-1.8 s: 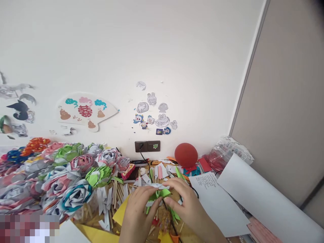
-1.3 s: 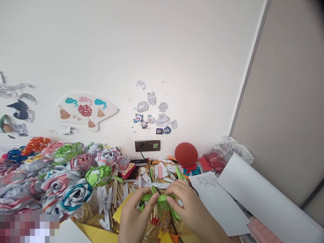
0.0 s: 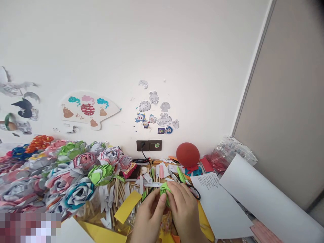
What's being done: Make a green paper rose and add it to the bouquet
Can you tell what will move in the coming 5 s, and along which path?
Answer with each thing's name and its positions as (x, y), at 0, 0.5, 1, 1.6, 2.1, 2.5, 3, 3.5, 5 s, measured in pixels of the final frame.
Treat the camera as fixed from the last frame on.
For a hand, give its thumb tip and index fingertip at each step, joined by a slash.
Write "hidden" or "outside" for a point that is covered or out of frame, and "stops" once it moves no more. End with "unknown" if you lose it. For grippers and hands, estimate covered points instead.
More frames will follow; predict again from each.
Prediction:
green folded paper flower: (165, 190) (153, 194) (162, 197) (163, 206) (167, 199) (168, 198) (164, 201) (166, 200) (165, 195)
left hand: (164, 193)/(168, 191) (156, 188)/(158, 188) (165, 203)/(167, 188) (167, 204)/(162, 181) (162, 205)/(159, 183) (160, 208)/(165, 191) (159, 198)/(163, 196) (162, 205)/(168, 195) (160, 199)/(165, 196)
right hand: (170, 191)/(166, 184) (160, 204)/(150, 193) (167, 201)/(159, 193) (168, 205)/(163, 197) (170, 195)/(168, 187) (173, 194)/(170, 187) (169, 204)/(162, 192) (171, 191)/(168, 198) (169, 194)/(162, 192)

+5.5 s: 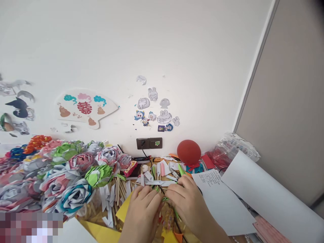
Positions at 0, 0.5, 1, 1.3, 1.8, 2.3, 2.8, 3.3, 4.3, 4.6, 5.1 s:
left hand: (159, 199)/(164, 204) (158, 193)/(152, 177) (158, 192)/(155, 185) (156, 192)/(152, 176) (165, 203)/(165, 198) (159, 199)/(166, 201) (162, 202)/(165, 198) unknown
right hand: (170, 192)/(166, 200) (168, 199)/(163, 181) (171, 198)/(166, 182) (172, 205)/(159, 193) (172, 197)/(168, 201) (172, 199)/(170, 200) (171, 195)/(169, 202) (164, 205)/(161, 195) (173, 201)/(165, 192) (169, 194)/(167, 201) (170, 205)/(170, 182)

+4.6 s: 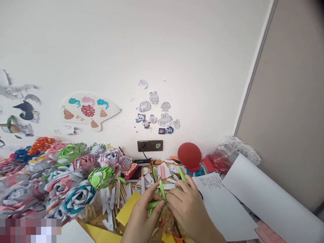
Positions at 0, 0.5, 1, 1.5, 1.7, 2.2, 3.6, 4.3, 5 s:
green folded paper flower: (164, 200) (164, 200) (163, 198) (151, 219) (139, 218) (153, 228) outside outside outside
yellow hot glue gun: (169, 241) (169, 241) (169, 241) (169, 241) outside (173, 214) (174, 220) stops
left hand: (161, 200)/(161, 185) (161, 200)/(160, 184) (160, 201)/(157, 181) (148, 225)/(138, 216) (138, 226)/(126, 218) (151, 234)/(139, 224) outside outside outside
right hand: (170, 196)/(168, 203) (170, 207)/(170, 185) (183, 218)/(180, 213) outside/(171, 239) outside/(172, 240) (183, 227)/(177, 215) outside outside outside

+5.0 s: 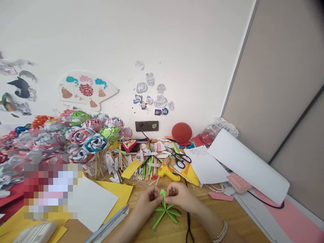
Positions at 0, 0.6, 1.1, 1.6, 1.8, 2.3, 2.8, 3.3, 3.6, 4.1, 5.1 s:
green folded paper flower: (165, 207) (165, 205) (167, 204) (168, 208) (169, 208) (167, 212) (167, 211) (164, 194) (163, 191) (161, 195) (165, 192)
left hand: (166, 196)/(160, 197) (164, 191)/(159, 195) (166, 195)/(161, 198) (165, 196)/(162, 201) (165, 197)/(164, 200) (163, 193)/(161, 203) (164, 195)/(158, 207) (156, 184)/(155, 194) (157, 181)/(160, 191) (164, 193)/(161, 192) (161, 194)/(157, 174)
right hand: (165, 201)/(168, 197) (163, 199)/(163, 198) (162, 196)/(169, 206) (163, 200)/(172, 209) (163, 200)/(167, 212) (161, 202)/(165, 209) (161, 201)/(170, 209) (166, 195)/(163, 191) (164, 195)/(164, 189) (165, 196)/(162, 194) (168, 193)/(165, 192)

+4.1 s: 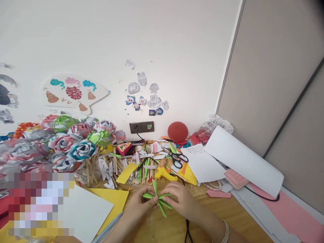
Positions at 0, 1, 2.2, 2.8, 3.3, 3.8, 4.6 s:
green folded paper flower: (158, 198) (162, 195) (156, 198) (160, 195) (162, 195) (164, 193) (162, 201)
left hand: (161, 197)/(157, 196) (158, 197)/(153, 177) (157, 198)/(155, 194) (156, 195)/(158, 190) (157, 195)/(159, 188) (156, 196)/(162, 190) (158, 199)/(159, 205)
right hand: (162, 199)/(159, 198) (165, 195)/(162, 195) (165, 197)/(163, 201) (163, 197)/(164, 194) (161, 197)/(164, 196) (164, 193)/(167, 196) (161, 198)/(166, 203)

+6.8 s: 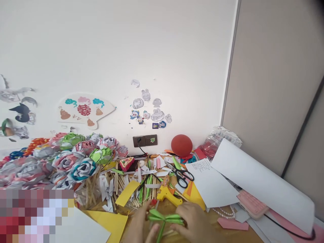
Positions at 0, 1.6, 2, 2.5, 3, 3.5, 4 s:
green folded paper flower: (165, 219) (164, 228) (163, 235) (164, 230) (164, 226) (164, 232) (163, 230)
left hand: (153, 217)/(151, 202) (165, 229)/(163, 229) (167, 237)/(162, 235) (165, 228)/(162, 232) (160, 232)/(163, 223) (163, 224)/(164, 229) (166, 231)/(167, 236)
right hand: (171, 228)/(179, 224) (170, 228)/(171, 230) (167, 228)/(167, 233) (168, 235)/(165, 231) (170, 224)/(167, 225) (173, 218)/(166, 218) (171, 227)/(162, 217)

